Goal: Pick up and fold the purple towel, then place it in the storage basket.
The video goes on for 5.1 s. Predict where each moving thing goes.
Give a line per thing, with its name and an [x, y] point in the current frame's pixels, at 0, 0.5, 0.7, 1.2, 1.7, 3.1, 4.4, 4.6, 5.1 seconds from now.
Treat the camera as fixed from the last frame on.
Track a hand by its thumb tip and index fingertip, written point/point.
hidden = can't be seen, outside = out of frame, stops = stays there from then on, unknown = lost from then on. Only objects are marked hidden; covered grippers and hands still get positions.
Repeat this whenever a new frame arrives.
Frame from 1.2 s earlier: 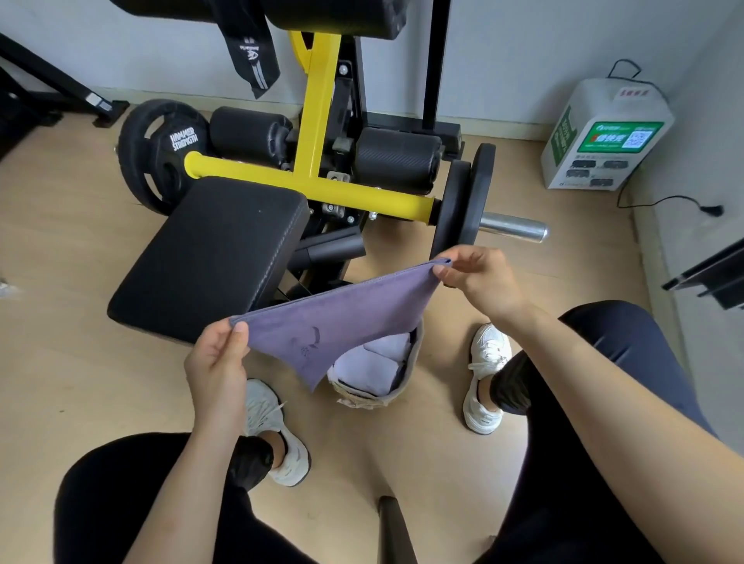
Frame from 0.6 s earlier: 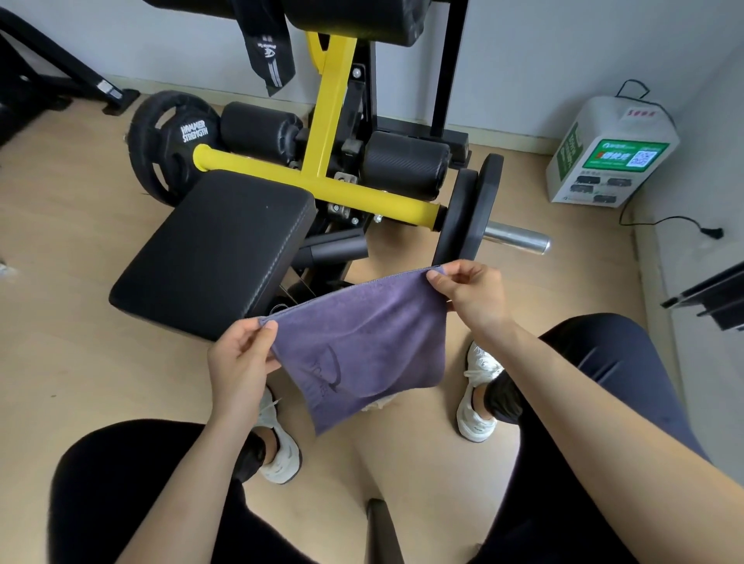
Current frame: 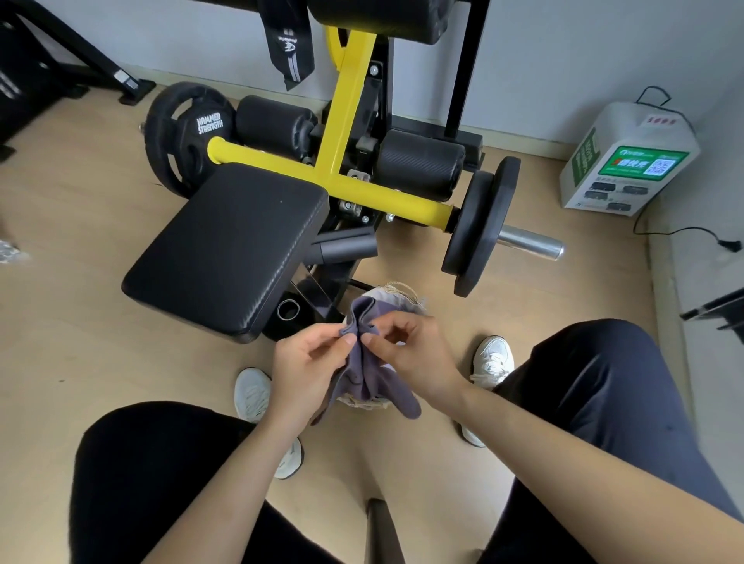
purple towel: [366, 361] [352, 345] [357, 351] [356, 350] [387, 359] [345, 329] [343, 343] [350, 336] [348, 343]
left hand: [346, 339]/[352, 327] [336, 344]/[340, 331] [334, 344]/[338, 336] [308, 341]/[313, 336] [377, 355]/[369, 333] [249, 314]/[258, 334] [333, 335]/[332, 337] [324, 329]/[331, 326] [304, 320]/[308, 311]
right hand: [367, 332]/[366, 336] [384, 334]/[370, 320] [382, 336]/[390, 293] [395, 322]/[393, 315] [382, 335]/[375, 327] [431, 288]/[438, 295] [370, 357]/[346, 328] [383, 328]/[391, 300] [379, 321]/[382, 315]

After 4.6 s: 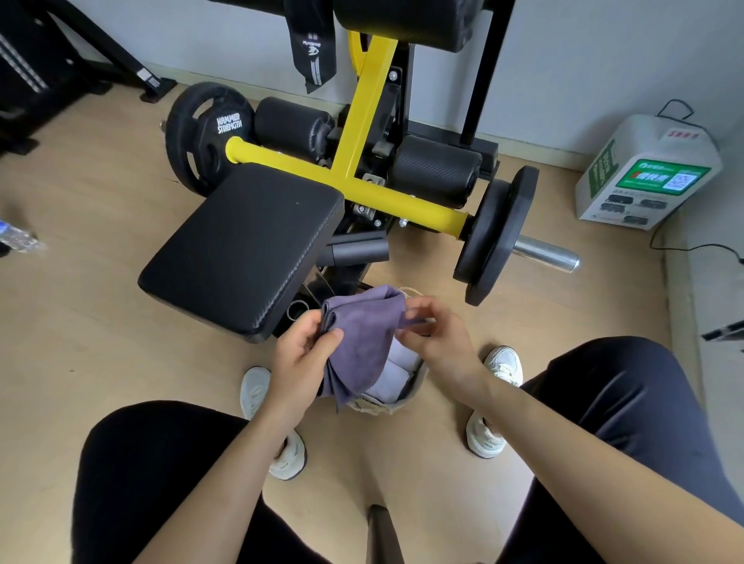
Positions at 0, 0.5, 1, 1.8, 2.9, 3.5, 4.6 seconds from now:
purple towel: [362, 341] [360, 348] [376, 341] [382, 368] [370, 343] [380, 387] [395, 324]
left hand: [336, 333]/[343, 330] [316, 322]/[321, 314] [346, 360]/[347, 314] [368, 408]/[369, 326] [366, 365]/[351, 309] [349, 371]/[348, 372] [355, 350]/[352, 333]
right hand: [396, 334]/[404, 306] [392, 327]/[395, 321] [414, 308]/[405, 284] [390, 390]/[378, 320] [367, 376]/[365, 323] [403, 409]/[387, 375] [372, 367]/[375, 333]

